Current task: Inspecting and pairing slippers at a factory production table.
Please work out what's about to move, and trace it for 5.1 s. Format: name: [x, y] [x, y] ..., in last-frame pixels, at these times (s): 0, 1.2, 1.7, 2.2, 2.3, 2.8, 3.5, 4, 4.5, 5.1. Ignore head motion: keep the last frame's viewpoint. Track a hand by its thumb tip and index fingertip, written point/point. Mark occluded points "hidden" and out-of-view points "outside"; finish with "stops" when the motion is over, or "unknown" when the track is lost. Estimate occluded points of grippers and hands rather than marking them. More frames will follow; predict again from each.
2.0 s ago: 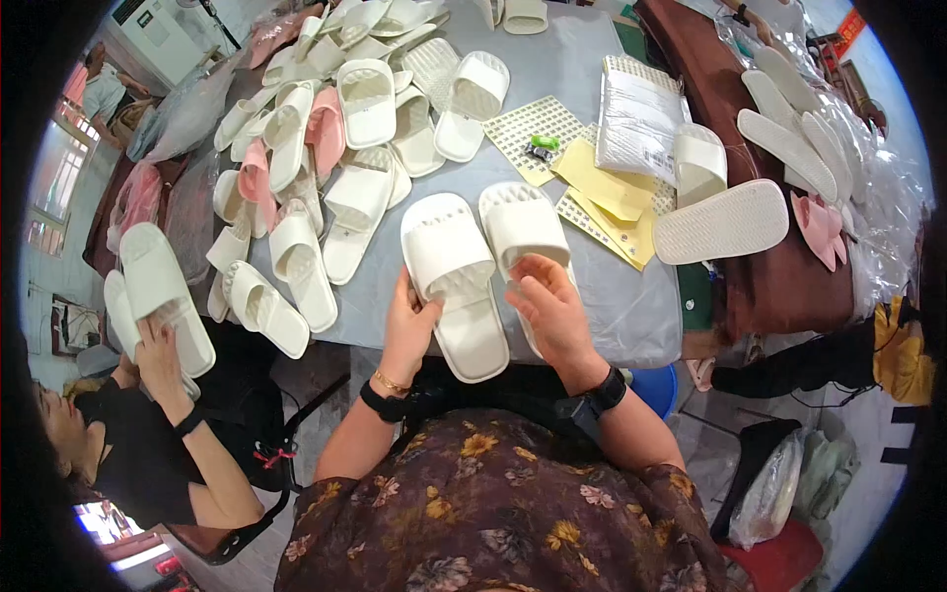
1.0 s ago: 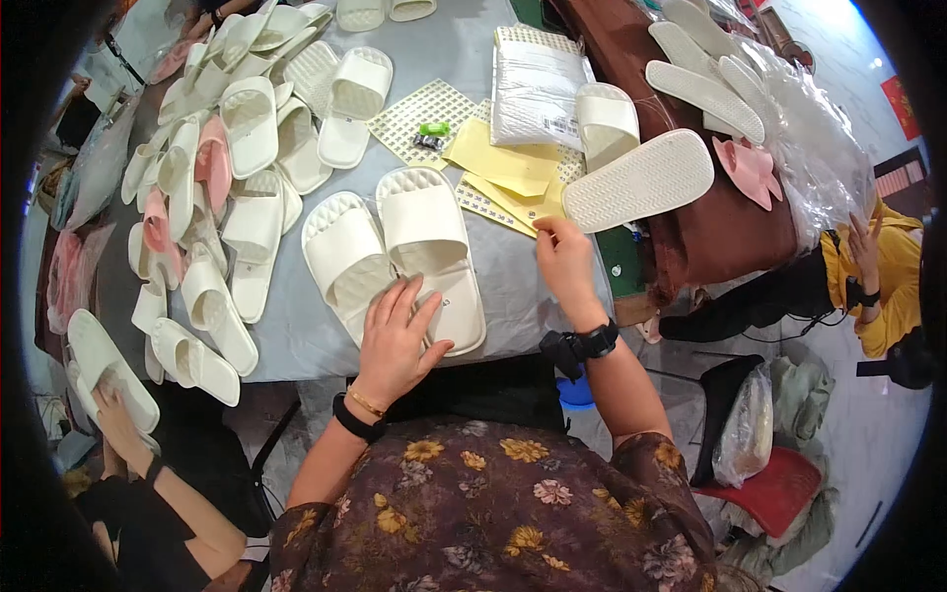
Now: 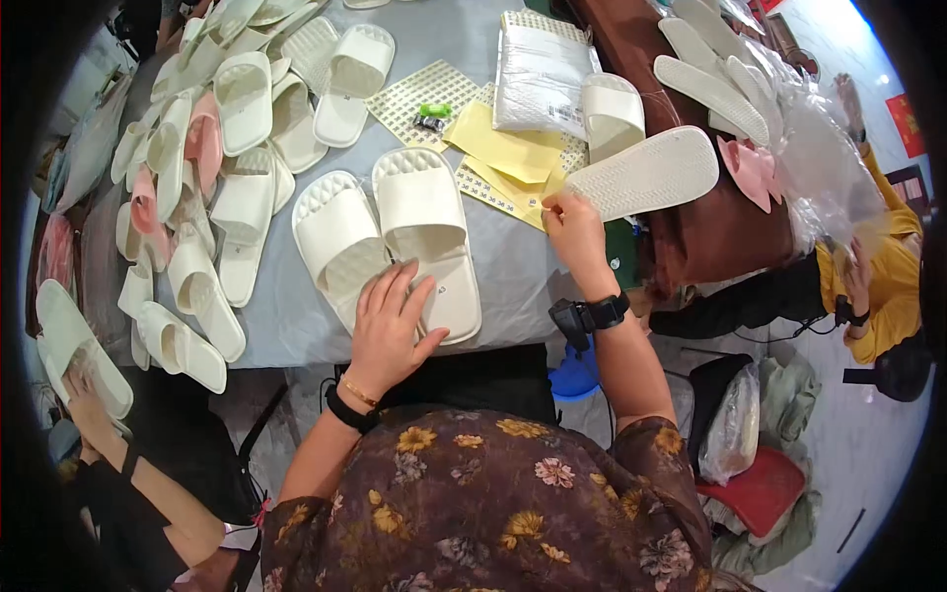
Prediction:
white slide slipper: [343, 249] hidden [344, 254] [346, 254] [345, 253] [346, 254] [345, 256] [270, 217] hidden hidden
white slide slipper: [426, 241] [426, 241] [426, 241] [426, 237] [426, 237] [428, 239] [430, 239] [358, 220] [281, 155] [215, 95]
white slide slipper: [641, 173] [641, 173] [641, 173] [641, 173] [641, 173] [641, 173] [641, 173] [641, 173] [641, 173] [621, 159]
right hand: [548, 211]/[549, 207] [545, 193]/[551, 194] [507, 227]/[513, 226] [451, 284]/[454, 279] [450, 285]/[455, 280] [448, 278]/[457, 263] [487, 265]/[486, 254] [494, 270]/[493, 259] [625, 219]/[635, 211] [639, 161]/[647, 167]

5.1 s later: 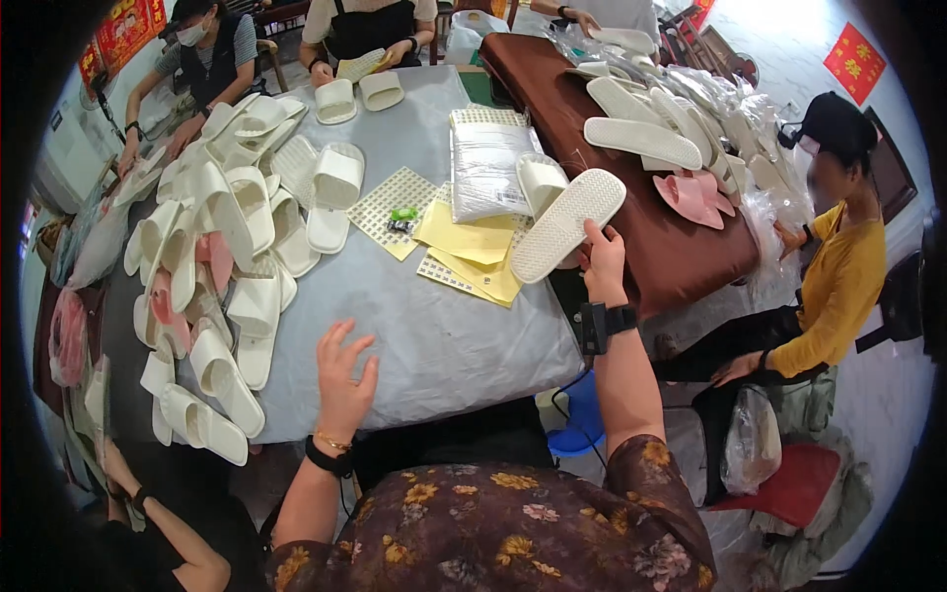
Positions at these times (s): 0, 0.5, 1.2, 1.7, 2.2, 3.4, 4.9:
white slide slipper: [568, 225] [578, 195] [555, 201] [533, 193] [373, 279] [324, 331] [322, 335]
white slide slipper: [542, 185] [542, 185] [553, 239] [566, 208] [497, 239] [397, 319] [400, 322]
left hand: [368, 363]/[367, 341] [494, 316]/[480, 264] [529, 265]/[515, 215] [522, 258]/[517, 241] [385, 347]/[395, 334] [415, 379]/[414, 342] [411, 383]/[409, 345]
right hand: [586, 223]/[597, 225] [603, 188]/[610, 188] [560, 226]/[578, 227] [561, 223]/[575, 225] [507, 270]/[520, 255] [429, 338]/[440, 322] [475, 292]/[478, 293]

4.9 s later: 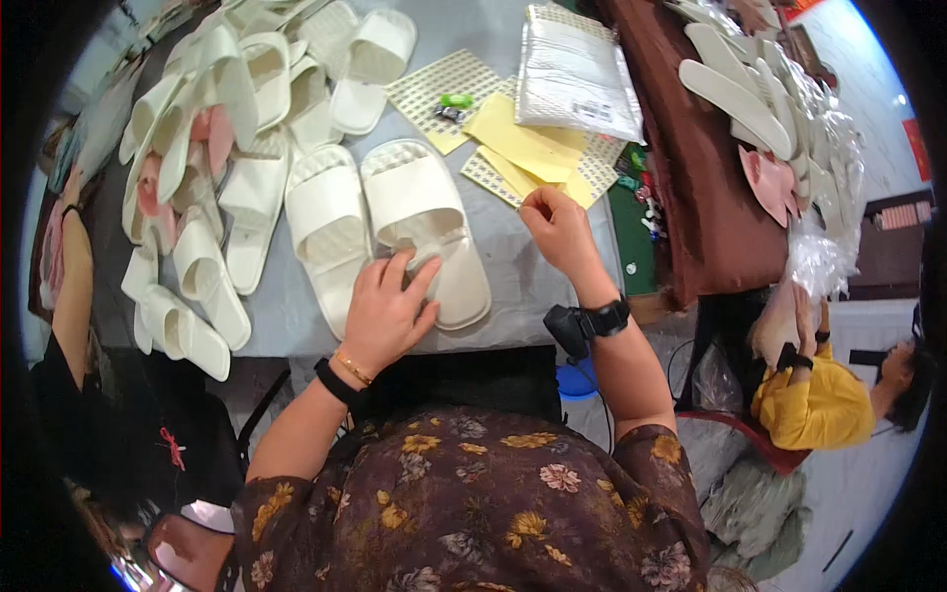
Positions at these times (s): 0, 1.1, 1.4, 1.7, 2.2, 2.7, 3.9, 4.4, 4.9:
white slide slipper: [329, 237] [301, 223] [281, 227] [304, 223] [423, 239] [334, 213] hidden hidden hidden
white slide slipper: [426, 229] [419, 199] [417, 203] [415, 209] [427, 226] [427, 226] hidden hidden hidden
bundle of clear plastic bags: hidden hidden hidden hidden hidden hidden [843, 275] [832, 246] [871, 188]
left hand: [427, 304]/[434, 260] [381, 349]/[421, 303] [395, 406]/[468, 330] [376, 387]/[458, 329] [435, 350]/[490, 293] [384, 213]/[362, 205] [191, 53]/[181, 57] [261, 163]/[253, 130] [487, 241]/[504, 185]
right hand: [523, 211]/[525, 211] [451, 246]/[457, 236] [449, 244]/[458, 234] [459, 247]/[463, 237] [804, 259]/[782, 234] [806, 309]/[785, 283] [807, 293]/[789, 274] [810, 290]/[844, 323] [845, 283]/[856, 275]

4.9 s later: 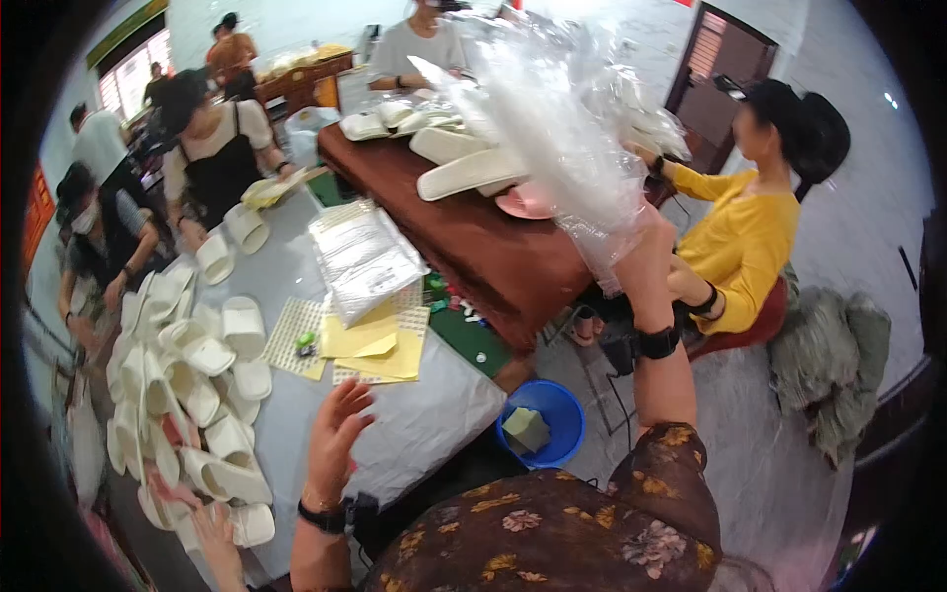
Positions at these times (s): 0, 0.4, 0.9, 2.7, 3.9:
bundle of clear plastic bags: [555, 141] [109, 386] [122, 510] [132, 510] [132, 510]
small red packet: [345, 468] [345, 468] [345, 468] [349, 462] [342, 403]
left hand: [353, 416]/[348, 380] [152, 424]/[156, 368] [172, 531]/[156, 509] [356, 469]/[344, 461] [350, 406]/[337, 403]
right hand: [598, 221]/[606, 202] [204, 393]/[201, 391] [175, 510]/[175, 510] [621, 278]/[649, 219] [406, 378]/[387, 353]

